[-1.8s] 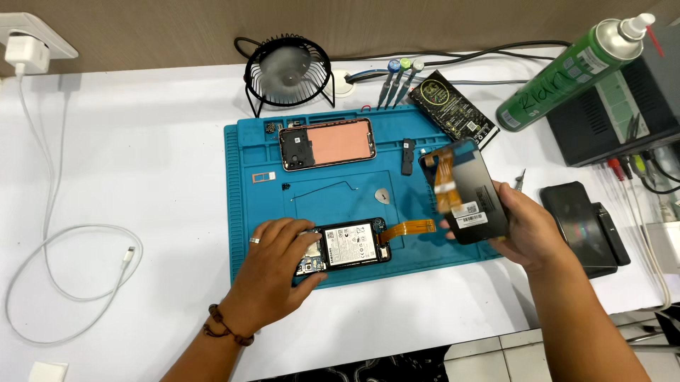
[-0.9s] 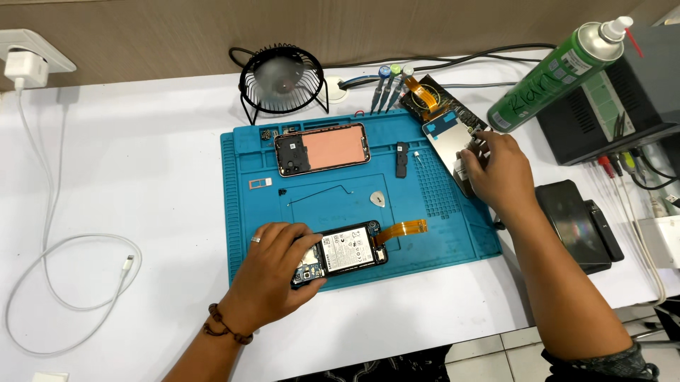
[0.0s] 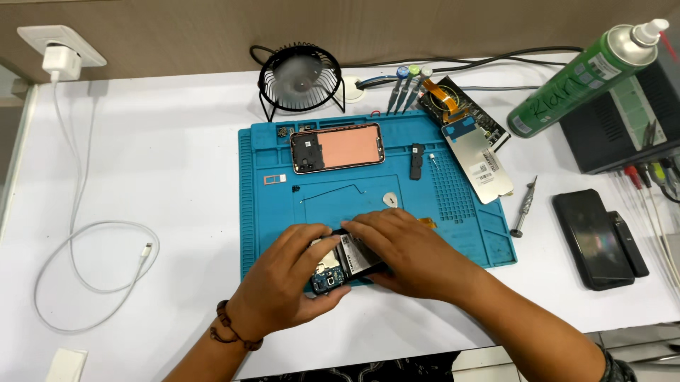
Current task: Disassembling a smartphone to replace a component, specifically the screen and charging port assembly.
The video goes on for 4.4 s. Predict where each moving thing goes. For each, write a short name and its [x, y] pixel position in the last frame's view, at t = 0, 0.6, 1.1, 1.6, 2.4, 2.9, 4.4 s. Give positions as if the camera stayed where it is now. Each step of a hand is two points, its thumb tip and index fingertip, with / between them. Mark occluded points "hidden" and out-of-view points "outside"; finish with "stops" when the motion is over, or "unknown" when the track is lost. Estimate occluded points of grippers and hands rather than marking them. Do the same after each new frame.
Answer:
opened smartphone body with black screen: [351, 258] [348, 237] [313, 215] [259, 206] [316, 248] [319, 233] [317, 244]
small charging port circuit board: hidden [375, 307] [375, 307] [389, 280] [416, 241] stops
metal guitar-style opening pick: [390, 199] [390, 199] [390, 199] [390, 199] [375, 212] [362, 223] [325, 258]
left hand: [350, 288]/[337, 242] [331, 210]/[366, 185] [289, 184]/[314, 171] [212, 183]/[243, 159] [301, 258]/[359, 230] [287, 235]/[354, 218] [290, 242]/[360, 223]
right hand: [361, 274]/[343, 226] [357, 257]/[331, 261] [371, 267]/[369, 247] [391, 286]/[398, 278] [394, 206]/[397, 197] [378, 228]/[377, 224] [341, 261]/[332, 263]

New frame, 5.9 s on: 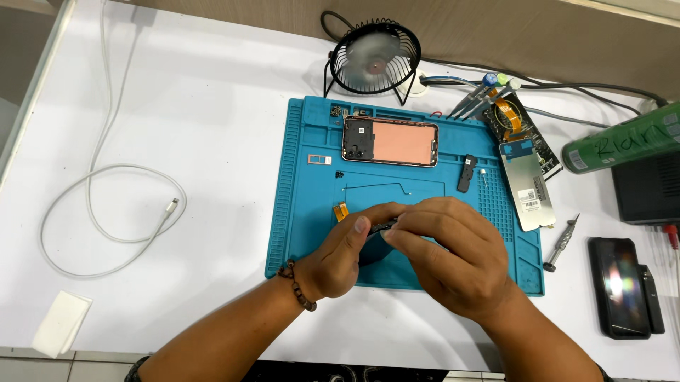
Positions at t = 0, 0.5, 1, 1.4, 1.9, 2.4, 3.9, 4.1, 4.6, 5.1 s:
opened smartphone body with black screen: [374, 233] [379, 236] [400, 254] [423, 262] [433, 265] [435, 271] [430, 269] [428, 268] [411, 264] [403, 258]
left hand: [365, 218]/[415, 212] [372, 224]/[423, 234] [393, 255]/[423, 217] [419, 271]/[423, 272] [444, 298]/[456, 285] [452, 287]/[459, 289] [456, 287]/[471, 293] [454, 286]/[468, 290] [442, 283]/[452, 290] [442, 272]/[451, 281]
right hand: [407, 237]/[390, 237] [405, 237]/[393, 239] [430, 257]/[422, 257] [463, 275]/[459, 271] [477, 287]/[478, 287] [480, 292]/[481, 292] [493, 300]/[485, 300] [489, 299]/[483, 300] [473, 293]/[470, 296] [459, 290]/[461, 285]

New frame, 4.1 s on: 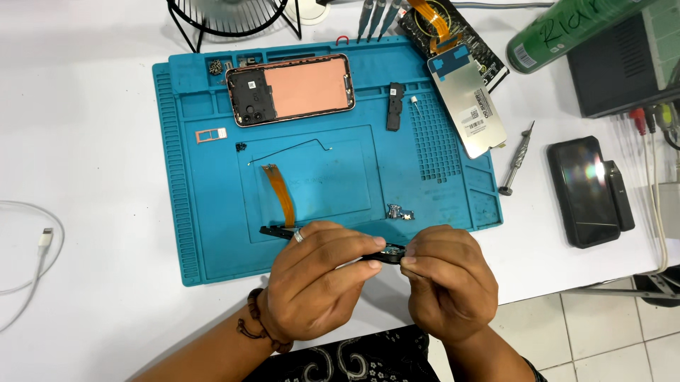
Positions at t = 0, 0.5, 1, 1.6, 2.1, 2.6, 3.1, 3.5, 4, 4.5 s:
opened smartphone body with black screen: [335, 243] [319, 242] [318, 233] [320, 234] [319, 234] [317, 235] stops
left hand: [364, 260]/[375, 263] [352, 258]/[366, 263] [359, 241]/[374, 246] [361, 242]/[374, 249] [360, 243]/[374, 249] [362, 246]/[373, 250] [355, 248]/[368, 252] [350, 239]/[353, 245] [349, 243]/[355, 249] [352, 252]/[361, 253]
right hand: [415, 260]/[408, 262] [402, 253]/[398, 258] [394, 248]/[393, 244] [394, 256]/[396, 252] [392, 253]/[395, 252] [390, 254]/[392, 248] [386, 254]/[387, 246] [390, 255]/[387, 243] [398, 247]/[386, 248] [397, 251]/[384, 250]

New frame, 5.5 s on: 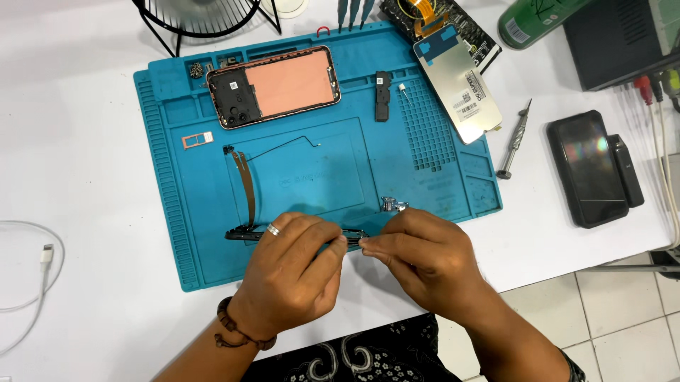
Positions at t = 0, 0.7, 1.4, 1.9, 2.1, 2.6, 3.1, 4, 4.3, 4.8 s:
opened smartphone body with black screen: [297, 236] [300, 235] [301, 237] [303, 236] [304, 234] [300, 223] [294, 219] [289, 211] [290, 204] [293, 192]
metal guitar-style opening pick: hidden hidden hidden hidden hidden [380, 227] [369, 209] [351, 180] [342, 166] [330, 155]
left hand: [333, 240]/[340, 246] [339, 243]/[353, 248] [348, 248]/[362, 251] [355, 258]/[363, 249] [368, 245]/[364, 242] [383, 259]/[361, 230] [374, 232]/[347, 212] [362, 208]/[335, 186] [365, 211]/[326, 174] [355, 200]/[315, 154]
right hand: [371, 248]/[363, 243] [383, 248]/[376, 245] [383, 248]/[377, 244] [385, 247]/[380, 242] [384, 245]/[382, 239] [447, 224]/[438, 210] [459, 212]/[456, 212] [465, 204]/[479, 201] [455, 282]/[451, 267] [384, 219]/[405, 173]

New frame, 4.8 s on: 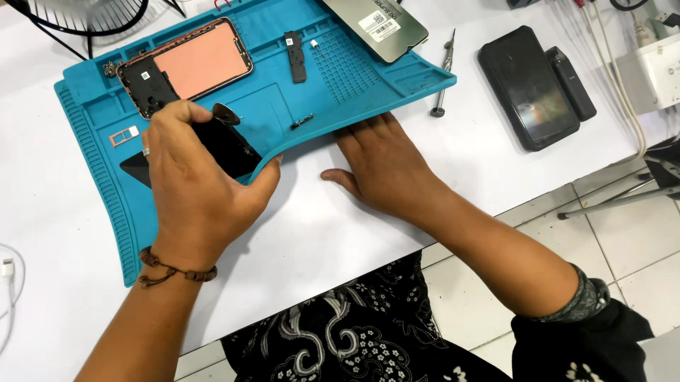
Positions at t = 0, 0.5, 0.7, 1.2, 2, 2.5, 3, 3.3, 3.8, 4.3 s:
opened smartphone body with black screen: [193, 156] [189, 160] [185, 163] [186, 171] [213, 183] [208, 183] [205, 184] [199, 185] stops
metal guitar-style opening pick: [225, 114] [224, 122] [222, 123] [240, 137] [295, 173] [281, 177] hidden hidden hidden hidden
thin dark pry blade: hidden hidden hidden hidden [330, 155] [320, 177] [287, 181] [289, 177] [291, 171] [287, 176]
left hand: [270, 158]/[205, 114] [270, 162]/[203, 125] [272, 160]/[200, 128] [278, 161]/[219, 140] [315, 203]/[277, 172] [287, 197]/[270, 187] [269, 189]/[261, 185] [258, 183]/[263, 180] [251, 174]/[257, 180] [257, 183]/[255, 179]
right hand: [319, 176]/[330, 125] [349, 119]/[336, 117] [341, 118]/[330, 119] [342, 125]/[340, 128] [340, 158]/[335, 151] [335, 179]/[321, 167] [322, 177]/[297, 177] [306, 181]/[269, 176] [340, 181]/[329, 148] [292, 225]/[279, 151]

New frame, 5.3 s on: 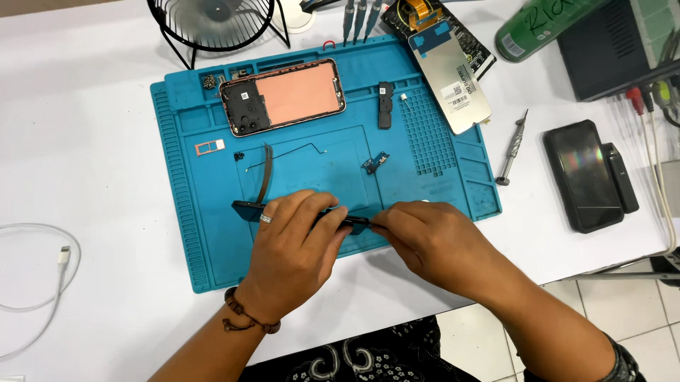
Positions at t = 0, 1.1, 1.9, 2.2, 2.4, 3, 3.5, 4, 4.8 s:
opened smartphone body with black screen: [303, 214] [302, 218] [328, 235] [325, 240] [318, 238] [310, 239] [308, 216] [307, 216] [302, 216]
left hand: [347, 223]/[342, 210] [252, 225]/[243, 201] [301, 240]/[291, 227] [312, 246]/[302, 233] [310, 243]/[300, 230] [305, 252]/[292, 229] [278, 223]/[269, 207] [314, 229]/[311, 208] [333, 240]/[336, 223]
right hand: [377, 231]/[380, 225] [372, 230]/[373, 228] [387, 242]/[382, 239] [372, 248]/[362, 244] [361, 245]/[351, 241] [353, 245]/[351, 241] [388, 223]/[365, 211] [376, 221]/[365, 205] [376, 225]/[375, 223]

